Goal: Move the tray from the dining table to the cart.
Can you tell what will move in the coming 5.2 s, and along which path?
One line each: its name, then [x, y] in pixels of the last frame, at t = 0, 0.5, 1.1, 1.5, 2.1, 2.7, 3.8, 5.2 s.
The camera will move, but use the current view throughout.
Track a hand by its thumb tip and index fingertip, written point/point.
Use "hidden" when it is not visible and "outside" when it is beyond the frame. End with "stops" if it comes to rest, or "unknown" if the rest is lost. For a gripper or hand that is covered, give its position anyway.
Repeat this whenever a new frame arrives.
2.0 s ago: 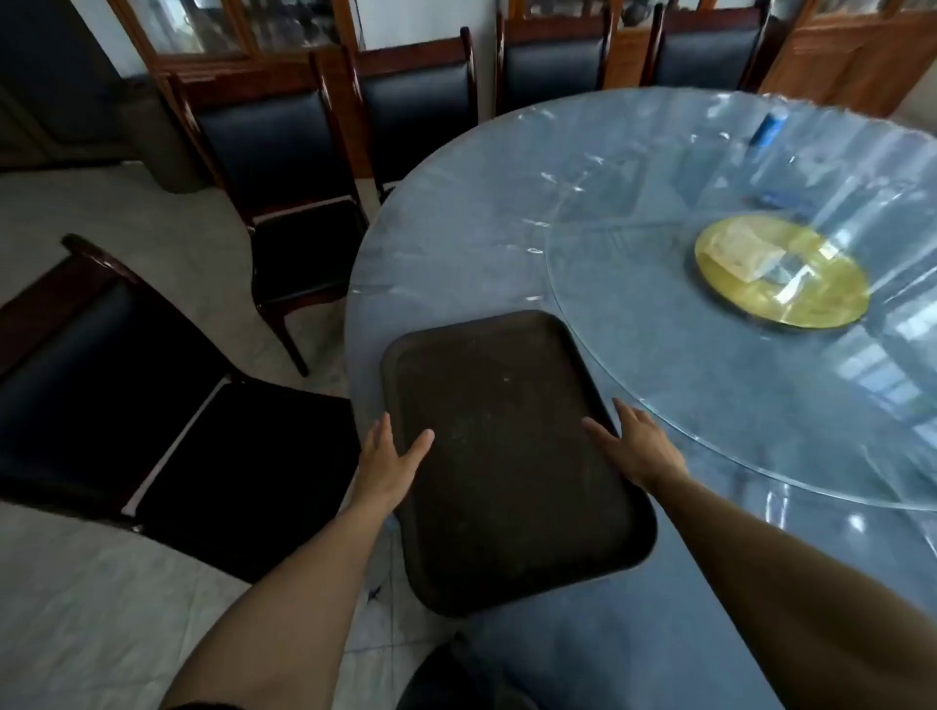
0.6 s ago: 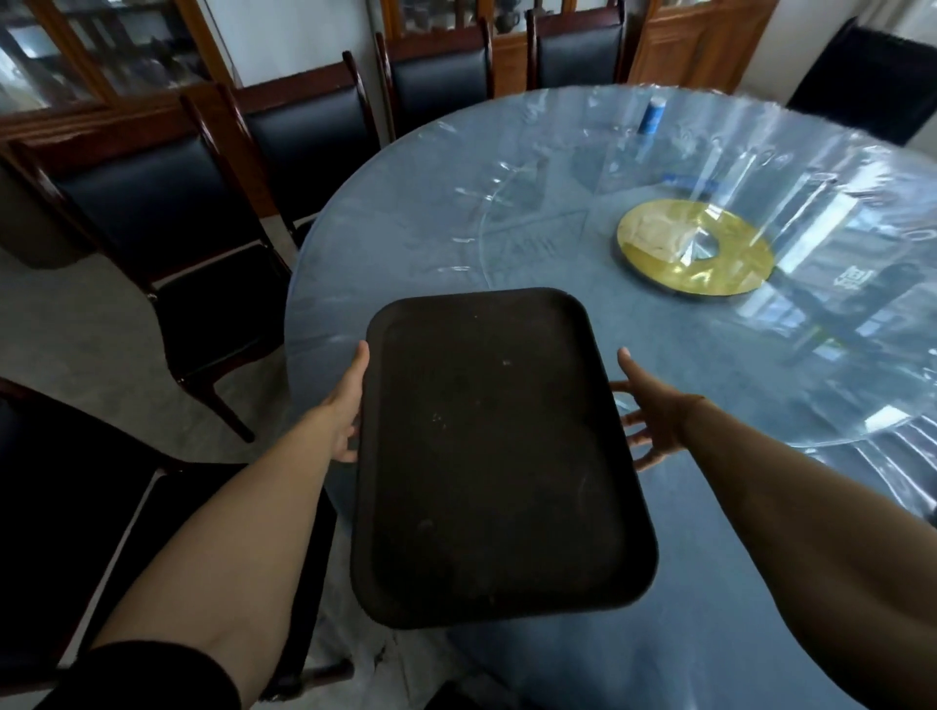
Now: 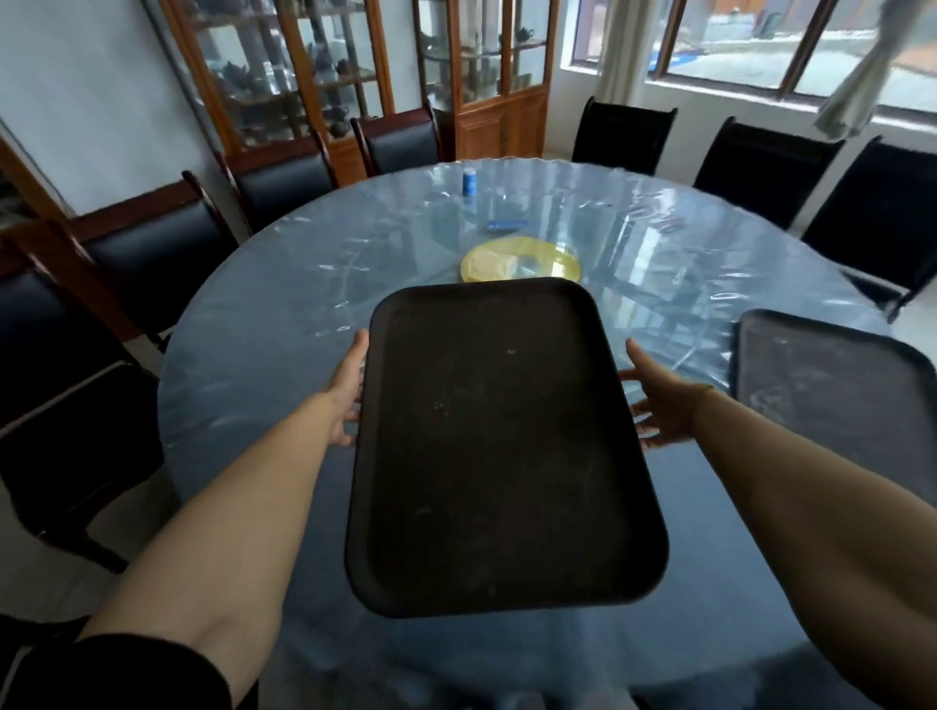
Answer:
dark brown plastic tray: [498, 432] [790, 550] hidden hidden hidden hidden hidden hidden
left hand: [365, 328]/[391, 382] [677, 354]/[664, 432] outside unknown
right hand: [630, 340]/[606, 386] outside unknown

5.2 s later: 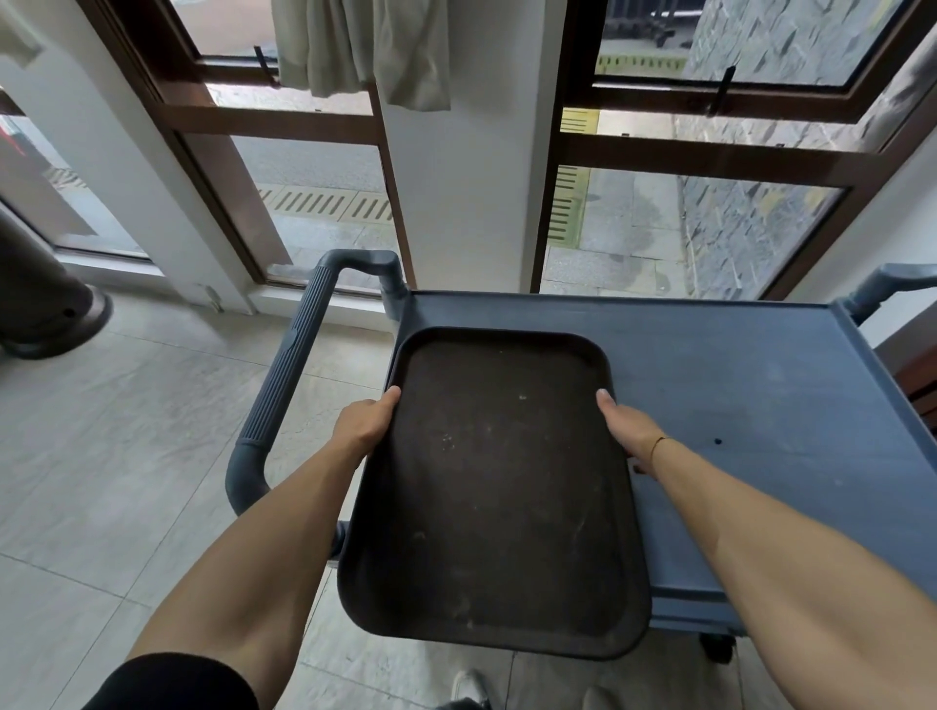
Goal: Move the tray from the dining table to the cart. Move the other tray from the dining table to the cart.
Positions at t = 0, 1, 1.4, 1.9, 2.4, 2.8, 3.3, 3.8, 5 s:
dark brown plastic tray: [498, 473] [514, 490] stops
left hand: [393, 386]/[387, 412] [310, 498]/[237, 464] outside unknown
right hand: [599, 388]/[612, 413] [461, 394]/[458, 338] [259, 564]/[230, 483] outside unknown

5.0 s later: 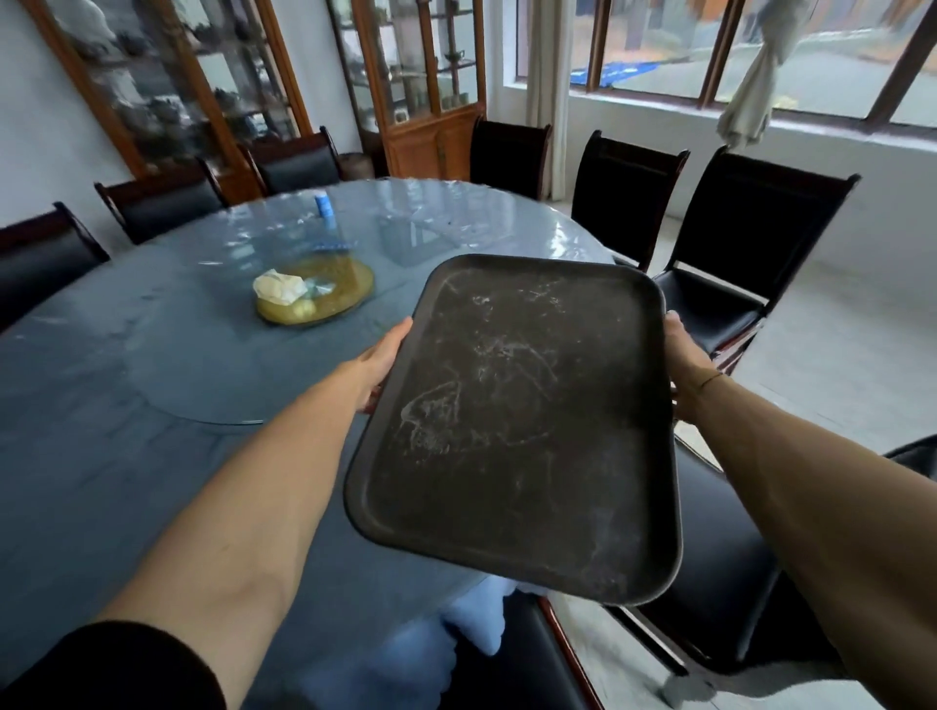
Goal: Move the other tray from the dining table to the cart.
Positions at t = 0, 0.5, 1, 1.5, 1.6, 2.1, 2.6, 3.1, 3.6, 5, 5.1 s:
dark brown tray with white scuffs: [530, 407] [539, 455] [651, 523] outside outside hidden hidden hidden hidden hidden hidden
left hand: [414, 314]/[418, 361] [370, 321]/[383, 382] [456, 314]/[457, 391] outside/[864, 579] outside unknown
right hand: [664, 305]/[642, 342] [760, 309]/[715, 350] outside unknown

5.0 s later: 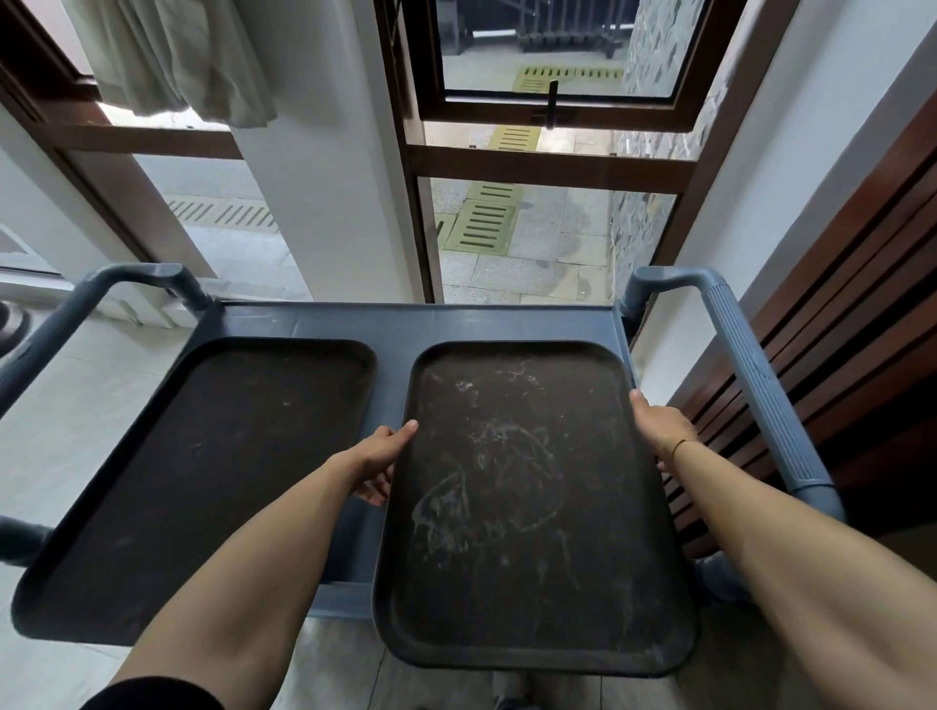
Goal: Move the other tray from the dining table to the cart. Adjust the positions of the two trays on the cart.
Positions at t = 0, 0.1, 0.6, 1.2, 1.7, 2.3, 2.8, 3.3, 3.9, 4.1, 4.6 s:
dark brown plastic tray: [217, 468] [217, 468] [217, 468] [217, 468] [217, 468] [210, 477] [220, 449] [245, 404] [240, 407] [235, 409] [239, 430]
left hand: [413, 421]/[398, 444] [411, 417]/[396, 441] [317, 458]/[290, 420] [121, 544]/[117, 480] [102, 608]/[153, 524] [96, 657]/[148, 548] [128, 598]/[164, 512] [164, 534]/[196, 465] [162, 546]/[190, 474] [147, 573]/[188, 495] [149, 575]/[182, 530]
right hand: [636, 386]/[637, 418] [623, 381]/[628, 404] [460, 381]/[477, 357] [241, 459]/[274, 413] [141, 595]/[208, 523] [153, 656]/[201, 554] [165, 608]/[213, 519] [204, 541]/[236, 471] [179, 569]/[229, 492] [182, 599]/[218, 504] [216, 581]/[208, 529]

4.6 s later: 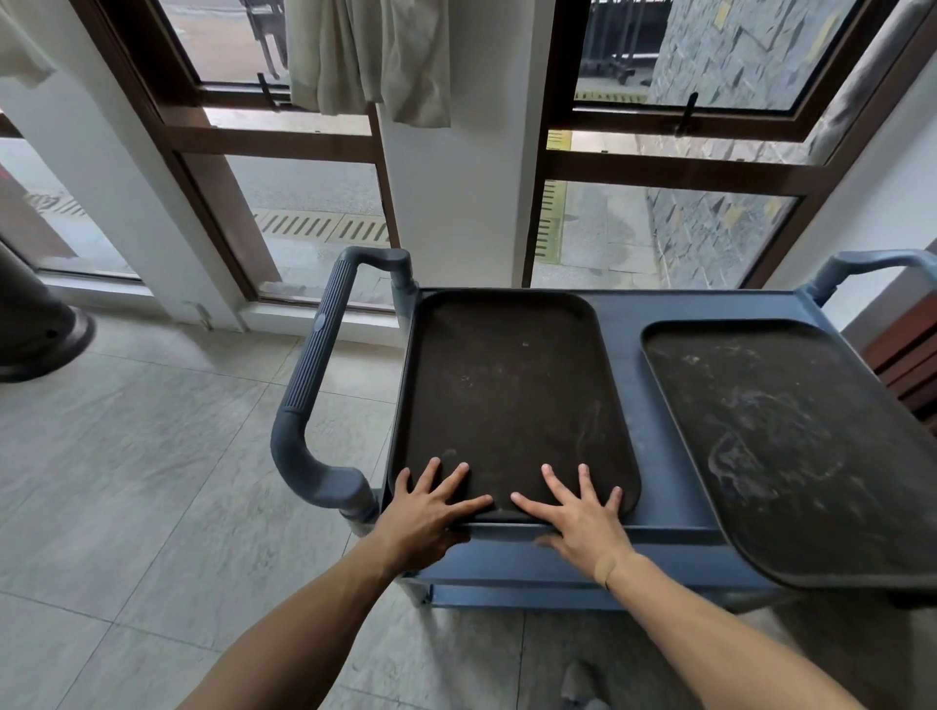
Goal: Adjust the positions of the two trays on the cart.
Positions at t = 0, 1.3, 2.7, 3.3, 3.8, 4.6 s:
dark brown tray with white scuffs: [792, 439] [792, 439] [792, 400] [772, 382] [774, 380] [779, 401]
left hand: [467, 532]/[489, 490] [728, 551]/[689, 466] [794, 527]/[794, 468] [778, 501]/[786, 449] [808, 534]/[783, 463] [768, 532]/[784, 490]
right hand: [538, 535]/[515, 488] [797, 543]/[766, 466] [879, 528]/[844, 468] [836, 497]/[817, 446] [869, 550]/[826, 465] [879, 536]/[839, 490]

